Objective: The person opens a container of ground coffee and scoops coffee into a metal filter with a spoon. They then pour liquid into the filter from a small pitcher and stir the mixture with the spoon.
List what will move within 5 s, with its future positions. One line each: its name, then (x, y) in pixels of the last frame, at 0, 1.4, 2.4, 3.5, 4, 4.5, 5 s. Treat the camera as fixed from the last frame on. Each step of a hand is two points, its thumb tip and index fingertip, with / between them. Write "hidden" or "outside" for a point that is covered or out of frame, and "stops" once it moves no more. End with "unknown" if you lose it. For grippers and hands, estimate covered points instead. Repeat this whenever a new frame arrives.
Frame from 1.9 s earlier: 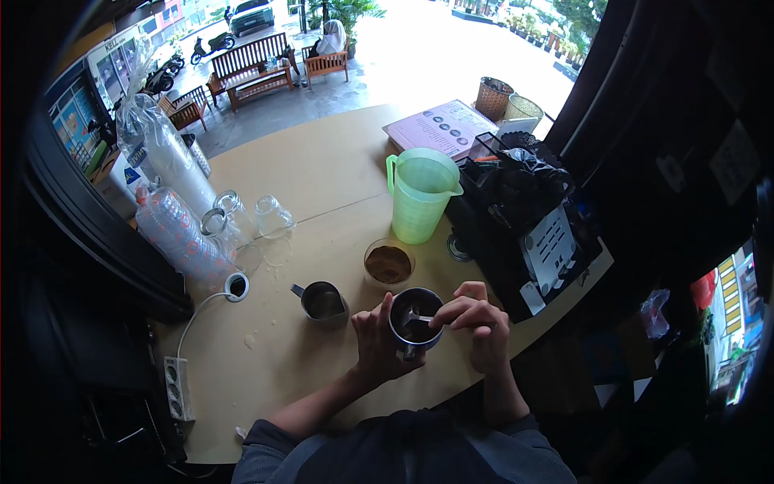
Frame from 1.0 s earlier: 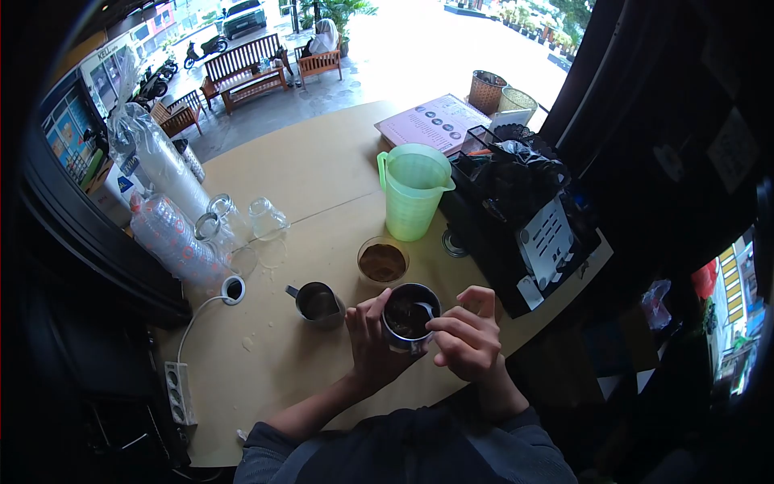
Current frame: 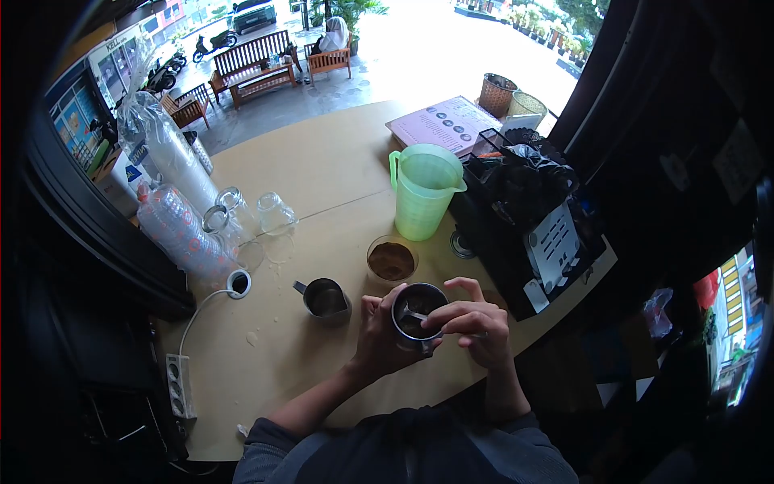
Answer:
metal coffee filter cup: (420, 312) (423, 313) (426, 309) (431, 316) (430, 321) (436, 322) (436, 322)
metal spoon: (422, 317) (433, 308) (437, 305) (436, 320) (449, 321) (443, 318) (445, 325)
left hand: (439, 341)/(406, 286) (435, 354)/(391, 282) (441, 343)/(403, 283) (448, 349)/(404, 285) (439, 347)/(410, 295) (451, 345)/(414, 301) (452, 346)/(415, 301)
right hand: (450, 349)/(446, 329) (475, 339)/(456, 320) (425, 357)/(444, 337) (441, 361)/(454, 342) (436, 359)/(455, 343) (432, 360)/(448, 344) (470, 368)/(461, 343)

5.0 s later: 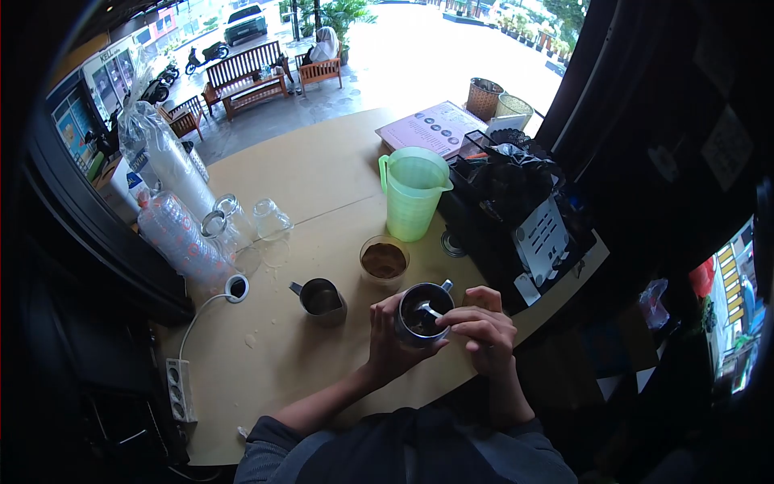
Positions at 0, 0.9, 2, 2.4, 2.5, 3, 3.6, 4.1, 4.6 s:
metal coffee filter cup: (426, 311) (423, 298) stops
metal spoon: (434, 313) (450, 290) (432, 319) (428, 295) (420, 302) (430, 292) (444, 289) stops
small steel pitcher: (322, 300) (322, 300) (322, 300) (322, 300) (322, 300) (322, 300) (322, 300) (322, 298) (336, 280)
left hand: (445, 339)/(406, 295) (436, 323)/(398, 288) (428, 326)/(395, 288) (426, 325)/(397, 290) (426, 324)/(397, 289) (428, 324)/(398, 290) (382, 332)/(323, 309) (350, 305)/(307, 281) (365, 292)/(322, 253)
right hand: (460, 353)/(451, 331) (487, 315)/(473, 305) (454, 369)/(457, 345) (413, 344)/(430, 327) (426, 350)/(433, 326) (472, 331)/(450, 311) (507, 308)/(473, 296) stops

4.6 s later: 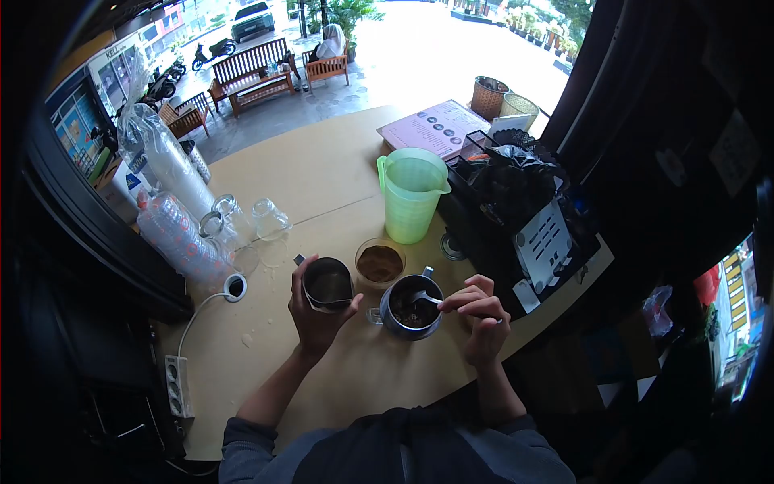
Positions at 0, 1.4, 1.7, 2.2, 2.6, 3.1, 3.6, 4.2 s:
small steel pitcher: (328, 284) (378, 265) (371, 262) (329, 291) (333, 299) stops
left hand: (358, 296)/(315, 256) (397, 288)/(374, 233) (392, 286)/(365, 228) (361, 307)/(322, 268) (362, 311)/(323, 276) (399, 339)/(362, 287) (429, 326)/(389, 295) (438, 332)/(389, 295)
right hand: (494, 324)/(463, 308) (491, 323)/(459, 311) (484, 333)/(456, 315) (480, 329)/(456, 315) (422, 341)/(440, 325) (432, 349)/(442, 330) (416, 321)/(439, 322) (417, 314)/(436, 313)

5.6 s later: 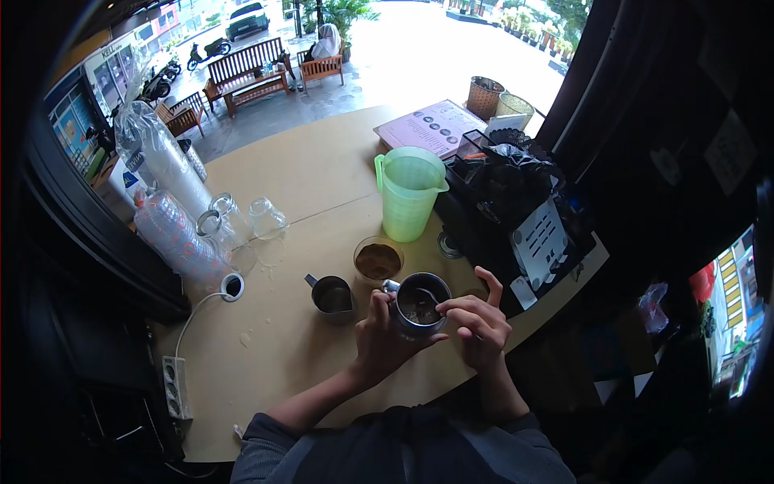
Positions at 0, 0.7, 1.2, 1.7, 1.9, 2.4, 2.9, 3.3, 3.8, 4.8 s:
metal spoon: (433, 299) (432, 301) (442, 300) (450, 293) (454, 295) (445, 299) (447, 298) (449, 299) (449, 296) (462, 295)
small steel pitcher: (333, 298) (333, 298) (333, 298) (333, 298) (333, 298) (332, 299) (336, 283) (355, 253) (380, 249) (402, 257)
left hand: (443, 335)/(394, 300) (436, 328)/(400, 282) (442, 323)/(396, 291) (437, 332)/(386, 282) (360, 307)/(348, 279) (322, 267)/(311, 284) (323, 245)/(305, 265) (343, 208)/(319, 229) (372, 200)/(347, 222) (401, 209)/(366, 231)
right hand: (445, 337)/(446, 319) (420, 343)/(435, 329) (466, 327)/(459, 318) (481, 320)/(466, 309) (505, 318)/(480, 304) (495, 312)/(470, 303) (499, 309)/(473, 300) (501, 310)/(472, 300) (499, 308)/(469, 298) (511, 299)/(483, 294)

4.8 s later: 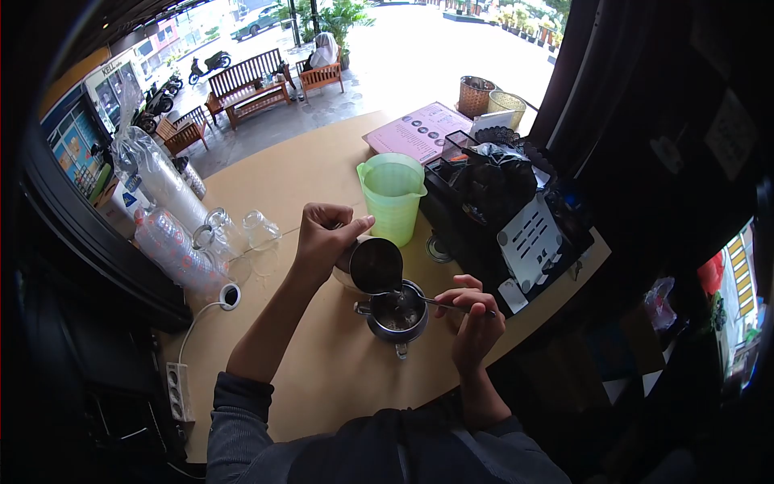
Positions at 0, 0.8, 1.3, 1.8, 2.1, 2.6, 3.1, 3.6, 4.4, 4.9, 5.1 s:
metal spoon: (429, 301) (409, 308) (403, 294) (422, 300) (413, 296) (410, 295) (405, 296) (420, 307) (409, 323) (419, 295) (403, 294)
small steel pitcher: (371, 265) (362, 264) (360, 264) (374, 260) (383, 258) (382, 259) (369, 255) (349, 264) (360, 265) (351, 262) (352, 263)
left hand: (370, 217)/(335, 241) (357, 219)/(325, 242) (357, 221)/(323, 244) (372, 214)/(346, 239) (385, 213)/(355, 236) (388, 213)/(353, 234) (368, 213)/(341, 233) (345, 221)/(322, 243) (361, 218)/(328, 243) (349, 221)/(322, 242) (351, 222)/(324, 245)
right hand: (480, 305)/(455, 300) (395, 332)/(424, 312) (397, 287)/(414, 284) (463, 293)/(453, 293) (448, 304)/(442, 296) (454, 321)/(440, 300) (432, 313)/(432, 300) (483, 339)/(458, 313) (445, 373)/(435, 339) (489, 348)/(465, 314) (429, 337)/(423, 311)

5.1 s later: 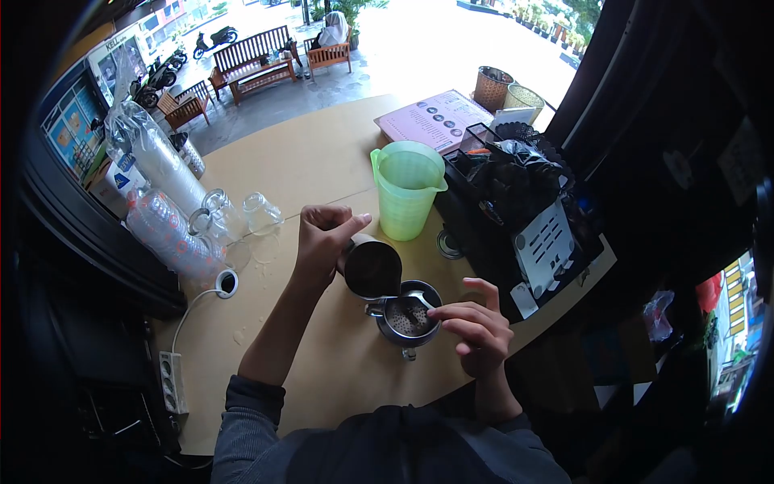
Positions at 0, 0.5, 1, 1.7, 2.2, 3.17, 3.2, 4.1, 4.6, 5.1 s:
metal spoon: (426, 304) (415, 309) (418, 311) (425, 310) (420, 316) (420, 316) (419, 315) (429, 320) (443, 251) (378, 245)
small steel pitcher: (370, 266) (379, 267) (336, 279) (308, 295) stops
left hand: (367, 216)/(337, 241) (374, 214)/(338, 240) (324, 239)/(305, 260) (293, 261)/(280, 279) (242, 266)/(246, 271) (420, 341)/(390, 284) (420, 340)/(390, 284) (419, 342)/(393, 285) (420, 343)/(391, 289) (424, 340)/(389, 293)
right hand: (453, 353)/(445, 322) (458, 348)/(440, 323) (482, 324)/(447, 317) (480, 332)/(453, 317) (459, 348)/(438, 325) (451, 350)/(439, 332) (450, 348)/(439, 330) (462, 341)/(447, 324) (520, 251)/(495, 250) (396, 228)/(391, 234)

